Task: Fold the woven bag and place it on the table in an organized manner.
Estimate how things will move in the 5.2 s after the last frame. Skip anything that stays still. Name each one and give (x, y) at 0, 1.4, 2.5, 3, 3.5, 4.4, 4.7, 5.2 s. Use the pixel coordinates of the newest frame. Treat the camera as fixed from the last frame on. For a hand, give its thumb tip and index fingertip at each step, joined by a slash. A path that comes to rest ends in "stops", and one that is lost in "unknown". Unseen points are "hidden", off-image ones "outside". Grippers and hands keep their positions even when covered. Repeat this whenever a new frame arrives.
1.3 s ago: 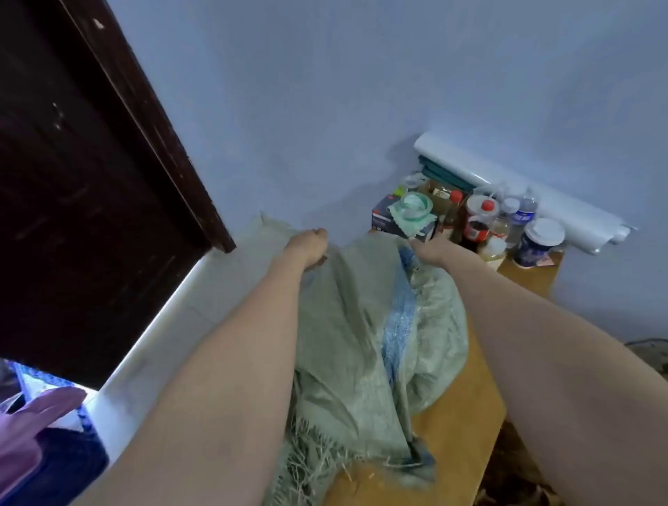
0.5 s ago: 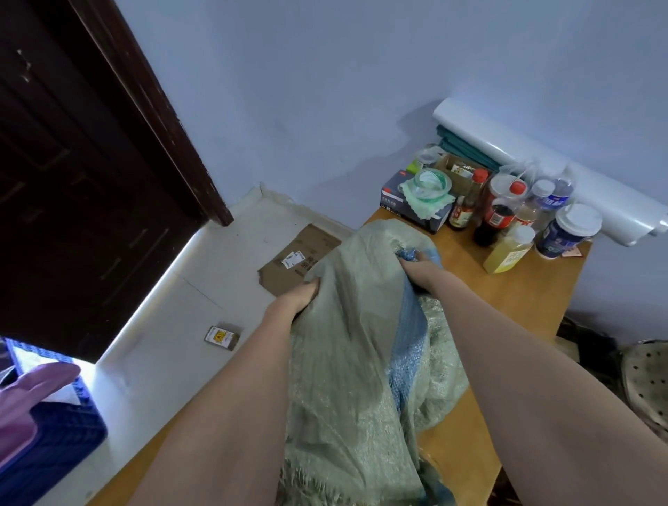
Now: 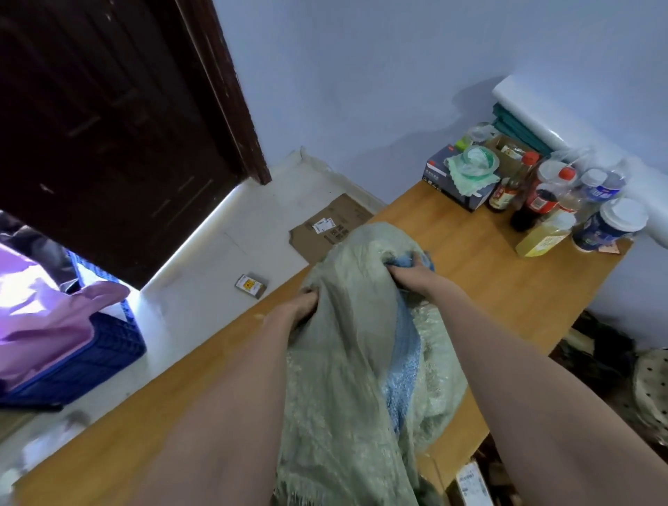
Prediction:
green woven bag with blue stripe: (363, 365) (342, 389) (248, 474) (237, 472) (229, 487) (210, 488) (206, 501) outside
left hand: (321, 284)/(315, 293) (289, 309)/(290, 318) (150, 384)/(159, 395) (105, 390)/(124, 389) (119, 384)/(151, 382) (47, 364)/(88, 351) (37, 372)/(66, 374) (52, 386)/(78, 375)
right hand: (386, 268)/(415, 254) (379, 294)/(385, 304) (263, 289)/(265, 292) (275, 279)/(290, 301) (262, 289)/(271, 314) (200, 299)/(211, 323) (212, 285)/(233, 316) (158, 343)/(199, 341)

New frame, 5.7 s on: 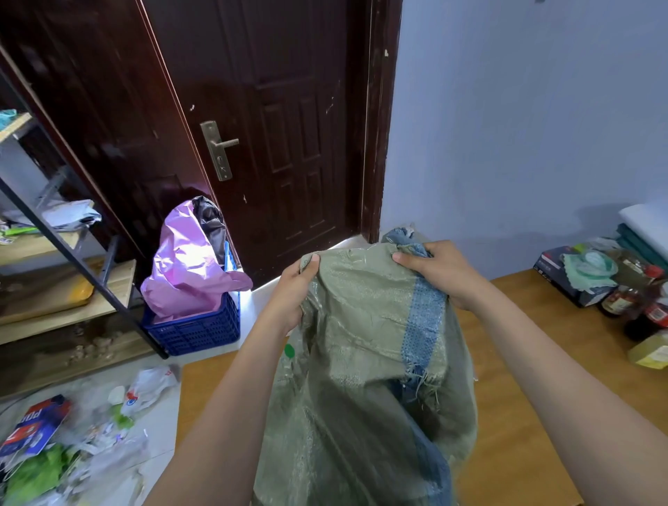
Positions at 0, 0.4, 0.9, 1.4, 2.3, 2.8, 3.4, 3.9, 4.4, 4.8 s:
green woven bag with blue stripe: (365, 376) (369, 371) (375, 378) (367, 369) (362, 348) (361, 359) (357, 352) (359, 356) (357, 353) (366, 342)
left hand: (321, 255)/(333, 258) (320, 248)/(336, 253) (360, 235)/(375, 253) (352, 213)/(363, 237) (316, 184)/(376, 208) (391, 267)/(386, 232) (360, 252)/(363, 232) (383, 253)/(385, 231) (369, 268)/(345, 211) (390, 304)/(388, 252)
right hand: (390, 256)/(398, 267) (391, 247)/(399, 263) (366, 240)/(363, 253) (360, 216)/(361, 244) (377, 189)/(383, 218) (369, 196)/(365, 219) (386, 211)/(398, 203) (351, 272)/(346, 246) (361, 252)/(361, 243) (364, 229)/(367, 221)

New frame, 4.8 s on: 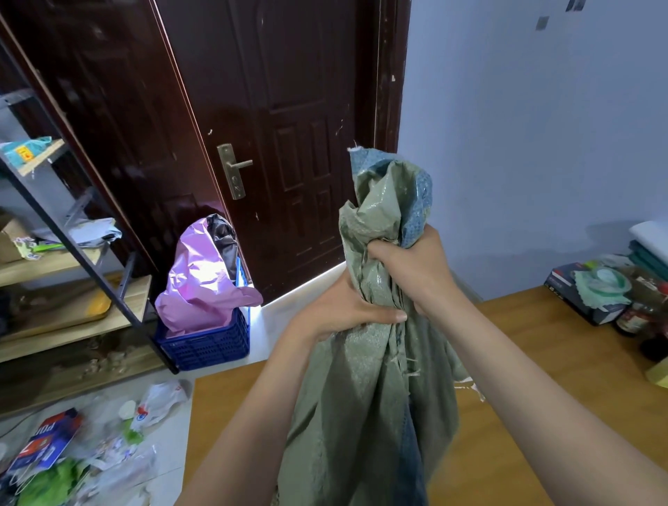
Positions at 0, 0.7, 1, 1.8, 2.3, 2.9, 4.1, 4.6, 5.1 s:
green woven bag with blue stripe: (374, 355) (382, 316) (377, 326) (390, 316) (393, 293) (391, 314) (384, 337) (389, 316) (389, 307)
left hand: (397, 318)/(395, 269) (400, 287)/(401, 250) (395, 287)/(390, 246) (412, 286)/(394, 248) (413, 263)/(415, 233) (398, 249)/(400, 223) (388, 236)/(383, 220) (407, 264)/(393, 217) (413, 252)/(401, 208)
right hand: (372, 247)/(374, 239) (362, 207)/(375, 203) (344, 219)/(367, 185) (388, 169)/(385, 179) (387, 128)/(385, 131) (363, 171)/(363, 135) (372, 245)/(373, 190) (372, 195)/(379, 155) (357, 184)/(362, 124)

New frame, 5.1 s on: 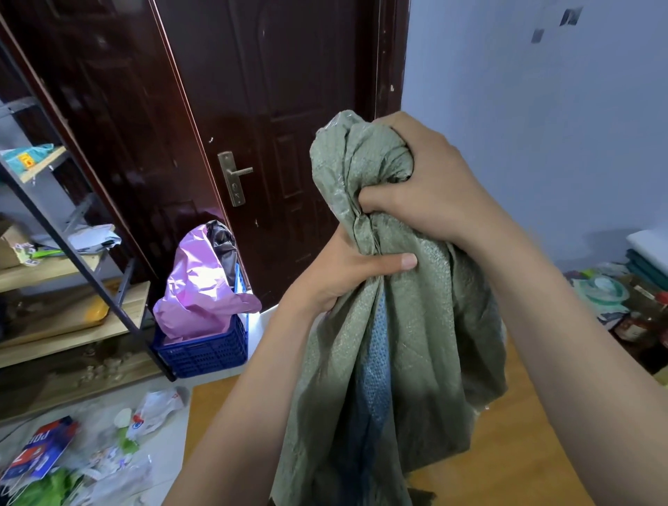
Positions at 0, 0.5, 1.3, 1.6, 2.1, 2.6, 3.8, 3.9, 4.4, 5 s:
green woven bag with blue stripe: (388, 318) (395, 326) (392, 331) (392, 334) (393, 338) (404, 336) (408, 331) (411, 329) (411, 322) (404, 306)
left hand: (411, 264)/(399, 220) (392, 264)/(387, 233) (379, 269)/(367, 240) (369, 281)/(367, 252) (370, 285)/(368, 259) (363, 269)/(360, 248) (376, 264)/(369, 242) (377, 287)/(363, 244) (412, 285)/(377, 229) (397, 238)/(361, 193)
right hand: (357, 197)/(361, 138) (353, 221)/(373, 128) (461, 318)/(465, 317) (457, 292)/(461, 296) (432, 297)/(425, 301) (415, 275)/(398, 175) (366, 227)/(369, 170) (373, 219)/(379, 164) (373, 188)/(400, 162) (388, 140)/(421, 171)

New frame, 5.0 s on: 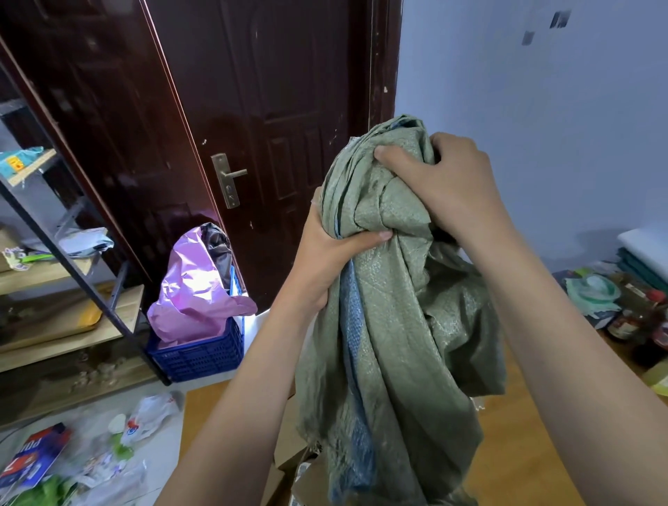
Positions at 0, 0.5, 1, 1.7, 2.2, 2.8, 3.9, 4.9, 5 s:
green woven bag with blue stripe: (397, 308) (395, 306) (388, 318) (388, 311) (395, 294) (394, 282) (385, 287) (403, 246) (405, 241)
left hand: (389, 240)/(353, 196) (378, 229)/(351, 194) (373, 228)/(355, 202) (380, 313)/(360, 253) (386, 267)/(352, 214) (386, 234)/(341, 178) (376, 230)/(345, 191) (394, 247)/(403, 225) (399, 244)/(403, 219)
right hand: (379, 142)/(412, 173) (373, 169)/(385, 98) (373, 262)/(360, 154) (374, 210)/(383, 166) (375, 178)/(388, 160) (383, 153)/(394, 152) (388, 224)/(400, 155) (406, 162)/(415, 112) (411, 156)/(418, 108)

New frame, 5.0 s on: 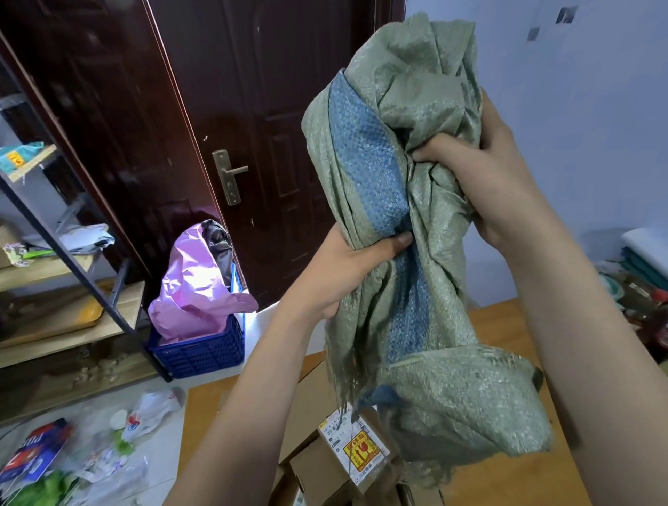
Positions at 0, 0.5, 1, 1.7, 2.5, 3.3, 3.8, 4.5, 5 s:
green woven bag with blue stripe: (409, 240) (413, 259) (388, 296) (383, 309) (385, 283) (382, 268) (385, 238) (372, 244) (366, 244)
left hand: (403, 242)/(407, 217) (400, 273)/(392, 231) (379, 259)/(358, 224) (381, 240)/(325, 197) (359, 221)/(322, 201) (337, 204)/(361, 224) (364, 273)/(340, 213) (346, 251)/(307, 215) (364, 249)/(307, 223)
right hand: (417, 152)/(424, 103) (436, 140)/(437, 131) (435, 169)/(440, 177) (411, 199)/(397, 198) (360, 276)/(380, 143) (384, 223)/(395, 188) (409, 199)/(417, 199) (399, 220)/(380, 231) (395, 227)/(379, 246)

